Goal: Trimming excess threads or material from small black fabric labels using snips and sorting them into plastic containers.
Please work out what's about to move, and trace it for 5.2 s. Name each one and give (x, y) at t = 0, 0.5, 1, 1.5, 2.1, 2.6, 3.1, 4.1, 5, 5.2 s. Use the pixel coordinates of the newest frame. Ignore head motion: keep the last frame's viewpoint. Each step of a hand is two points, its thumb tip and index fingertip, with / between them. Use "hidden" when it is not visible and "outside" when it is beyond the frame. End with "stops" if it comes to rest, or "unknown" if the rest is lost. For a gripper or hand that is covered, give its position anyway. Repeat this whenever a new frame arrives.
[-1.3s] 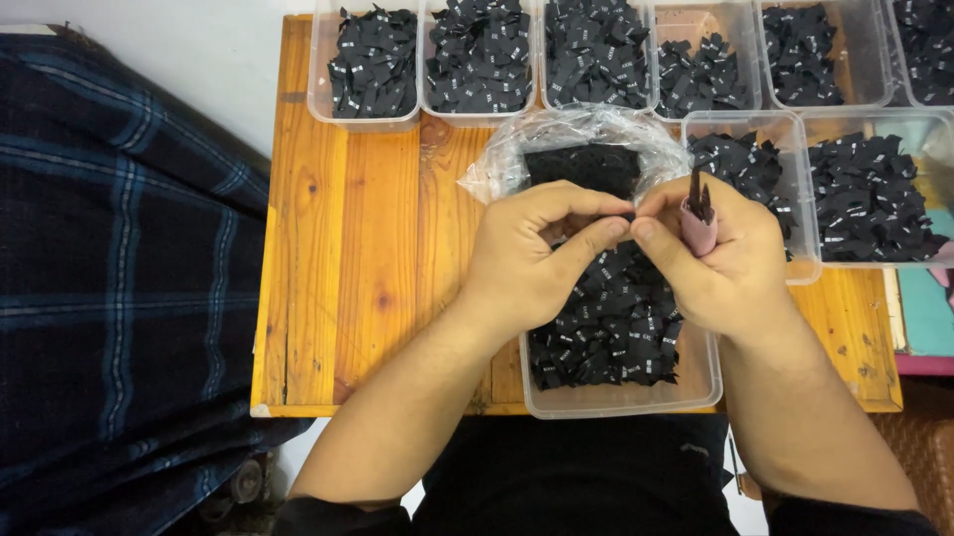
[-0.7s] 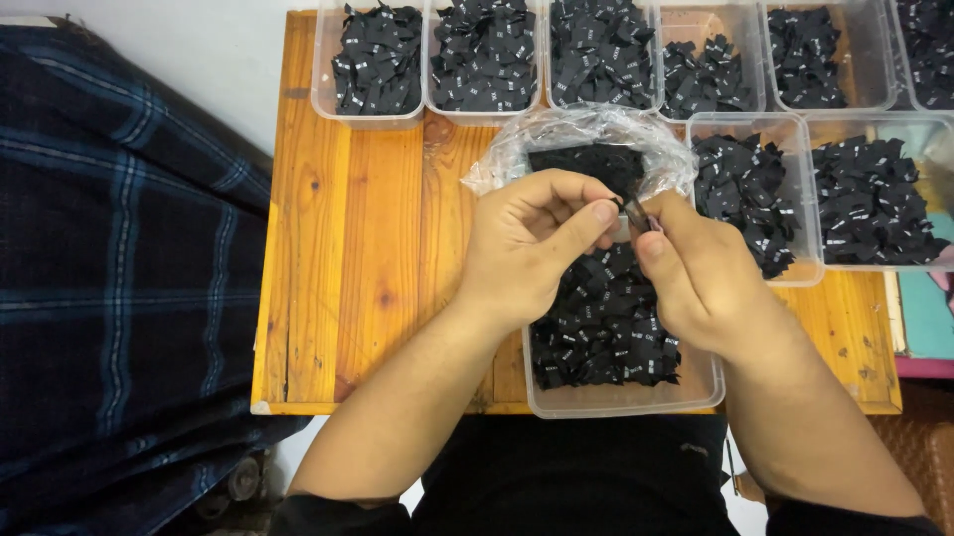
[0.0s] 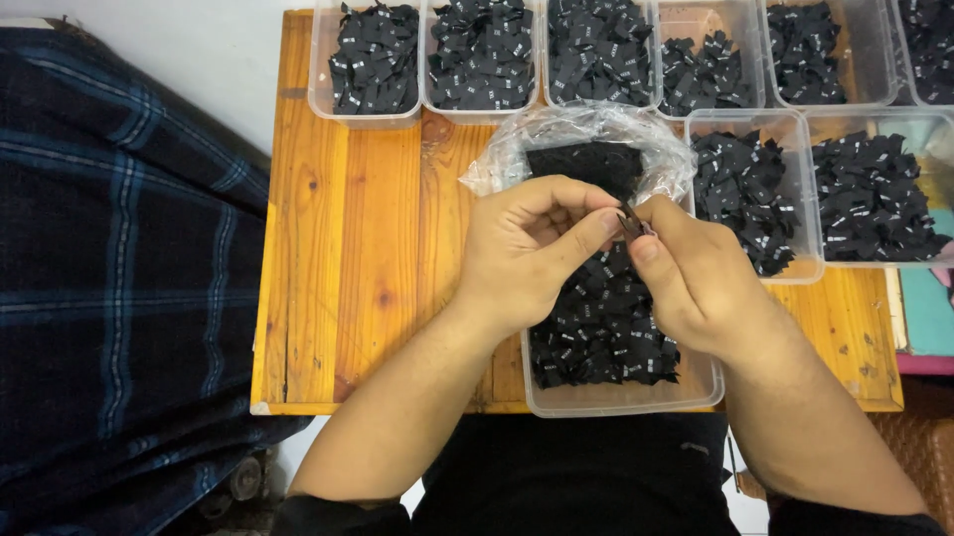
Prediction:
pink-handled thread snips: (638, 226) (637, 226) (636, 227) (635, 227) (633, 225) (631, 222) (626, 216) (631, 196) (674, 201) (674, 201)
small black fabric label: (620, 208) (620, 207) (619, 208) (618, 208) (616, 206) (615, 205) (611, 199) (609, 187) (572, 169) (572, 169)
left hand: (616, 218)/(616, 211) (617, 219)/(615, 215) (616, 221)/(616, 216) (616, 220)/(615, 217) (615, 219)/(612, 212) (612, 216)/(611, 209) (609, 202)/(611, 196) (602, 192)/(604, 186) (556, 177)/(577, 156) (557, 178)/(578, 154)
right hand: (641, 244)/(627, 241) (644, 240)/(634, 251) (641, 242)/(633, 248) (642, 242)/(635, 252) (639, 239)/(635, 254) (638, 233)/(634, 252) (637, 218)/(627, 247) (647, 203)/(629, 234) (650, 202)/(655, 157) (650, 203)/(652, 132)

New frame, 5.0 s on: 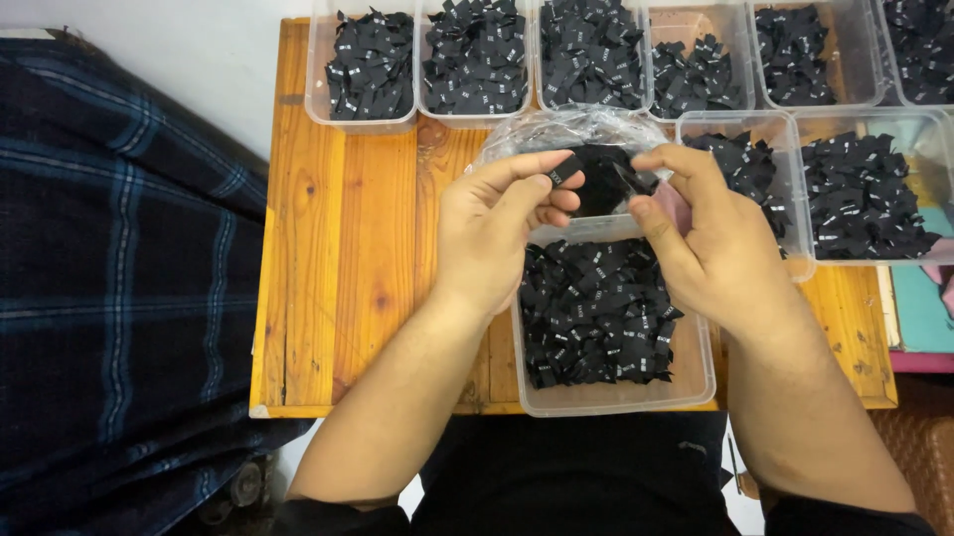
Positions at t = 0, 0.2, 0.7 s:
pink-handled thread snips: (663, 201) (663, 201) (689, 204)
small black fabric label: (563, 171) (563, 171) (610, 204)
left hand: (548, 179)/(568, 158) (549, 179)/(569, 156) (588, 220)/(614, 182)
right hand: (640, 202)/(644, 159) (640, 203)/(641, 134) (634, 204)/(630, 195)

